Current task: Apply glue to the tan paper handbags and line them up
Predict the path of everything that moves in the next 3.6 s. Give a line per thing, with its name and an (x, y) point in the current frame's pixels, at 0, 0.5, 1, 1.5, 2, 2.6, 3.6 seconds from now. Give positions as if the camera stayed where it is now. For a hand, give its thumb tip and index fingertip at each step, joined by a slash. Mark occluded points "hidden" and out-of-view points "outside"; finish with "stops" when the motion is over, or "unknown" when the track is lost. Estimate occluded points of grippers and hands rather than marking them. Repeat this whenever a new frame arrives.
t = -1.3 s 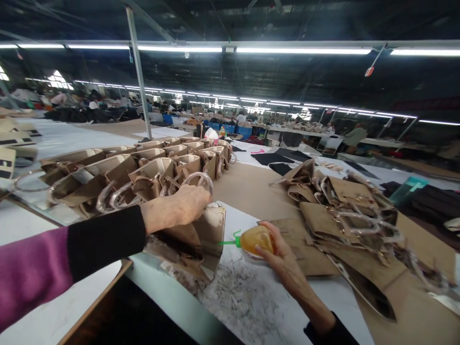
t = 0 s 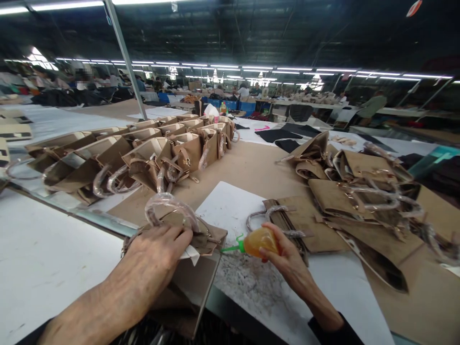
glue squeeze bottle with green nozzle: (259, 243) (256, 259) (255, 284) (256, 309) (260, 307) (259, 289) outside
tan handbag with wrapped handles: (176, 268) (169, 280) (173, 280) (175, 278) (178, 274) (174, 269) (165, 252)
left hand: (168, 248)/(187, 243) (165, 264)/(187, 251) (167, 261)/(186, 249) (169, 262)/(187, 249) (174, 256)/(188, 246) (179, 231)/(184, 230) (170, 213)/(178, 210)
right hand: (260, 247)/(263, 226) (259, 261)/(260, 239) (258, 288)/(257, 258) (260, 316)/(258, 277) (263, 306)/(262, 278) (259, 297)/(265, 265) outside

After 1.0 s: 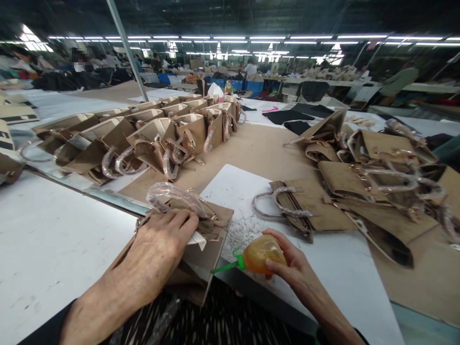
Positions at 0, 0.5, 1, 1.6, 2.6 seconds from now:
glue squeeze bottle with green nozzle: (262, 256) (262, 277) (265, 275) (265, 260) outside
tan handbag with wrapped handles: (183, 249) (185, 248) (188, 244) (184, 240) (175, 225)
left hand: (177, 233)/(195, 223) (179, 234)/(195, 223) (183, 229)/(196, 221) (187, 207)/(192, 206) (177, 189)/(185, 187)
right hand: (264, 259)/(264, 233) (266, 282)/(264, 250) (269, 274)/(267, 251) (265, 267)/(271, 239) unknown

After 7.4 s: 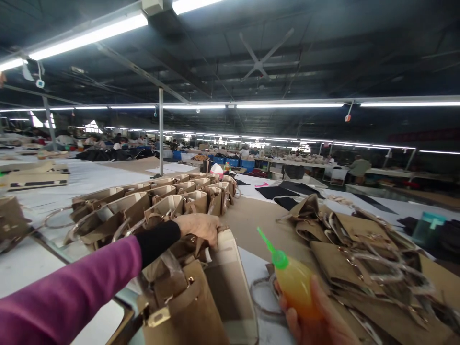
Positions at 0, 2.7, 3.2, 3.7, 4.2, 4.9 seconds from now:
glue squeeze bottle with green nozzle: (296, 286) (257, 337) outside (262, 307) (253, 295) (250, 316)
tan handbag with wrapped handles: (194, 292) hidden hidden (180, 287) (170, 292) (157, 330)
right hand: (302, 277)/(283, 278) outside/(259, 311) outside/(256, 335) (263, 316)/(267, 285) (253, 304)/(255, 277) (252, 323)/(251, 293)

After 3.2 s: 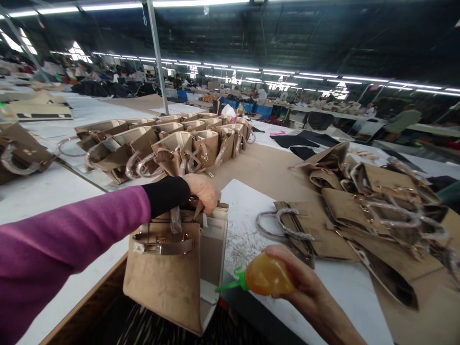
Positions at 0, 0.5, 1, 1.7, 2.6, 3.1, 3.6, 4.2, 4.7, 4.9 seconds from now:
glue squeeze bottle with green nozzle: (267, 276) (276, 235) (265, 224) (260, 238) (260, 252) (259, 260) (256, 276) (260, 293) (258, 305) (263, 303)
tan handbag with wrapped handles: hidden (194, 212) (185, 215) (175, 241) (170, 254) (171, 256) (171, 255) (170, 253) stops
right hand: (271, 287)/(269, 255) (277, 242)/(283, 219) (265, 231)/(269, 212) (262, 243)/(262, 222) (263, 254)/(264, 234) (262, 263)/(261, 240) (260, 283)/(257, 253) (267, 297)/(262, 268) (264, 311)/(260, 276) (267, 311)/(268, 274)

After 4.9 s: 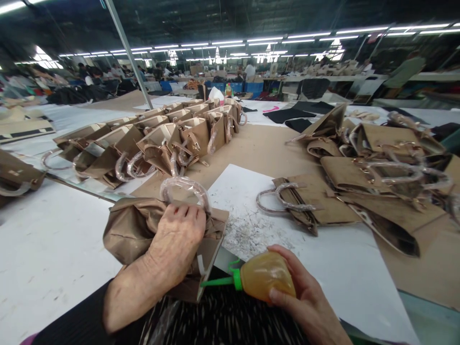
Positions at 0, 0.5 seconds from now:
glue squeeze bottle with green nozzle: (264, 277) (256, 243)
tan handbag with wrapped handles: (165, 244) (161, 234)
left hand: (193, 230)/(197, 219) (189, 220)/(192, 211)
right hand: (268, 284)/(269, 249) (258, 250)/(260, 228)

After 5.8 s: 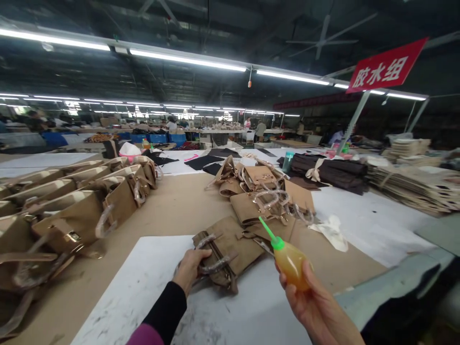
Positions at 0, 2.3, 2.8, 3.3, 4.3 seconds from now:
glue squeeze bottle with green nozzle: (291, 264) (170, 248) (171, 252) (158, 272) (175, 297)
tan handbag with wrapped handles: (226, 251) (124, 327) outside (136, 317) outside
left hand: (213, 251)/(211, 248) outside (111, 320)/(117, 315) (135, 276)/(122, 271) (94, 258)/(100, 262)
right hand: (301, 264)/(290, 258) (178, 235)/(168, 240) (181, 239)/(172, 244) (165, 259)/(153, 265) (189, 278)/(171, 289)

